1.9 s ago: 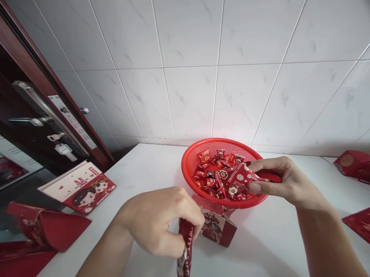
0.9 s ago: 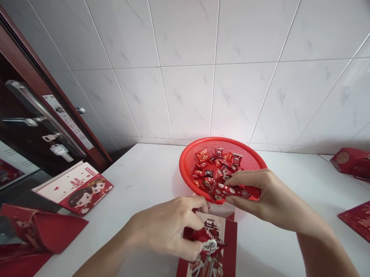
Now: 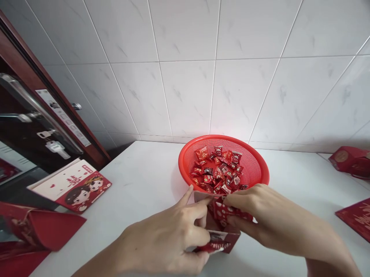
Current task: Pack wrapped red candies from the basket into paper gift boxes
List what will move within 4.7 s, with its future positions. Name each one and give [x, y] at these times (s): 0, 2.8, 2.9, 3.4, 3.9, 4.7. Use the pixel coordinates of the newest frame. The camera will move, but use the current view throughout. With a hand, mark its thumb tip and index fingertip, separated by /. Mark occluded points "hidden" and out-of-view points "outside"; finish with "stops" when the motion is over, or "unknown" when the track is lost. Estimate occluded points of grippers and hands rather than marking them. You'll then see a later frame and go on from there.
red candy packet with white dots: [227, 212] [243, 238] [235, 218] [218, 221] hidden hidden
small bright red candy: hidden [278, 241] [269, 217] [251, 237] [245, 225] [235, 204]
left hand: [209, 252]/[211, 259] [205, 227]/[217, 215] [206, 224]/[218, 209] [206, 232]/[218, 211] [206, 231]/[217, 217] [208, 219]/[218, 207]
right hand: [225, 214]/[234, 231] [246, 238]/[240, 249] [242, 224]/[237, 239] [225, 220]/[231, 236] [225, 233]/[215, 240] [238, 209]/[215, 195]

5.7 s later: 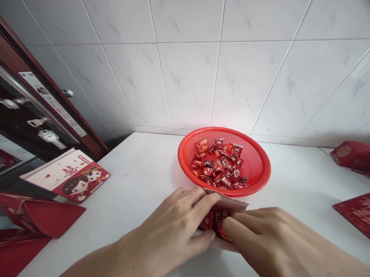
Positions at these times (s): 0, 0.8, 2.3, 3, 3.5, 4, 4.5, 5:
red gift box with bride illustration: [221, 219] [220, 219] [212, 219] [219, 226] [219, 225] [218, 230] [220, 232] [220, 232]
left hand: [213, 227]/[227, 205] [209, 225]/[219, 206] [199, 205]/[214, 180] [209, 197]/[221, 186] [207, 193]/[226, 186] [206, 193]/[224, 186] [209, 199]/[214, 201] [210, 197]/[217, 196]

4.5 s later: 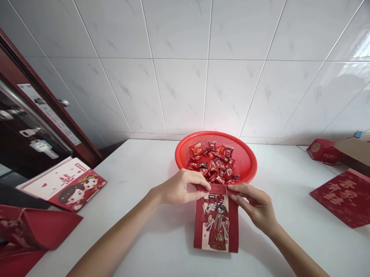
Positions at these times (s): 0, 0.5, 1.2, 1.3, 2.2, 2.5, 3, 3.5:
red gift box with bride illustration: [217, 220] [217, 220] [220, 210] [219, 210] [220, 210] [220, 211] stops
left hand: [207, 193]/[211, 195] [207, 192]/[213, 191] [210, 190]/[211, 194] [210, 191]/[211, 195] [212, 193]/[214, 196] [213, 193]/[214, 199] [214, 195]/[217, 198] [213, 198]/[217, 193]
right hand: [234, 195]/[227, 190] [232, 193]/[229, 186] [236, 193]/[232, 193] [235, 193]/[231, 194] [234, 194]/[230, 193] [234, 194]/[230, 196] stops

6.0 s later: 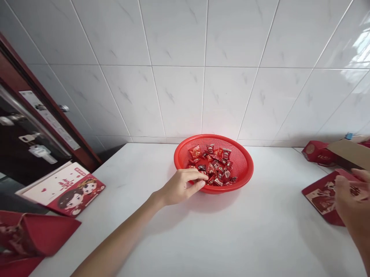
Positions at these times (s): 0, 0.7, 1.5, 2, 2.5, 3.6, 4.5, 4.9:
white and red gift box with cartoon couple: [65, 190] [65, 190] [127, 215] [177, 235] [203, 213] [209, 225] [206, 212] [207, 220]
left hand: [205, 182]/[210, 181] [193, 169]/[197, 168] unknown
right hand: [327, 173]/[330, 169] [206, 246]/[214, 274] [201, 245]/[210, 266] [219, 220]/[215, 221] [223, 191]/[219, 195] [228, 234]/[223, 235] [222, 207]/[223, 215] [233, 162]/[230, 169]

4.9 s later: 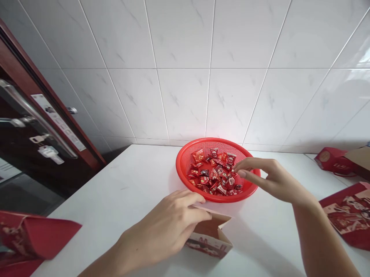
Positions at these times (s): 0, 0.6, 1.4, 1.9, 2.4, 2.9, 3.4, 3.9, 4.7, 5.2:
left hand: [194, 217]/[219, 225] [196, 176]/[202, 178] [205, 168]/[208, 168] [218, 185]/[225, 185] [233, 192]/[239, 188] [223, 197]/[233, 201] [221, 178]/[217, 171] [221, 178]/[222, 169] [213, 176]/[221, 168] [230, 169]/[221, 169]
right hand: [237, 171]/[234, 178] [227, 172]/[230, 179] [227, 173]/[231, 181] [231, 169]/[228, 170] [229, 164]/[228, 163] [228, 167]/[227, 167] [227, 165]/[226, 166] [226, 171]/[233, 171] [227, 167]/[236, 168] [228, 164]/[232, 164]

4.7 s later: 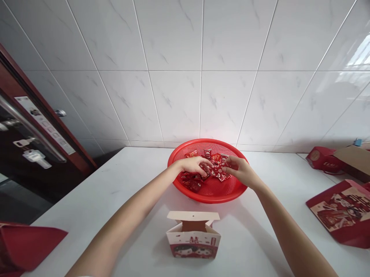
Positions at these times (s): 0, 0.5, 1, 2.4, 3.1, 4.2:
left hand: [206, 178]/[214, 169] [222, 170]/[213, 170] [220, 176]/[216, 175] [208, 182]/[209, 178] [199, 170]/[198, 170] [194, 167]/[202, 166]
right hand: [219, 168]/[228, 169] [218, 164]/[224, 165] [218, 166]/[221, 167] [225, 155]/[230, 160] [224, 156]/[228, 160] [222, 159]/[226, 162]

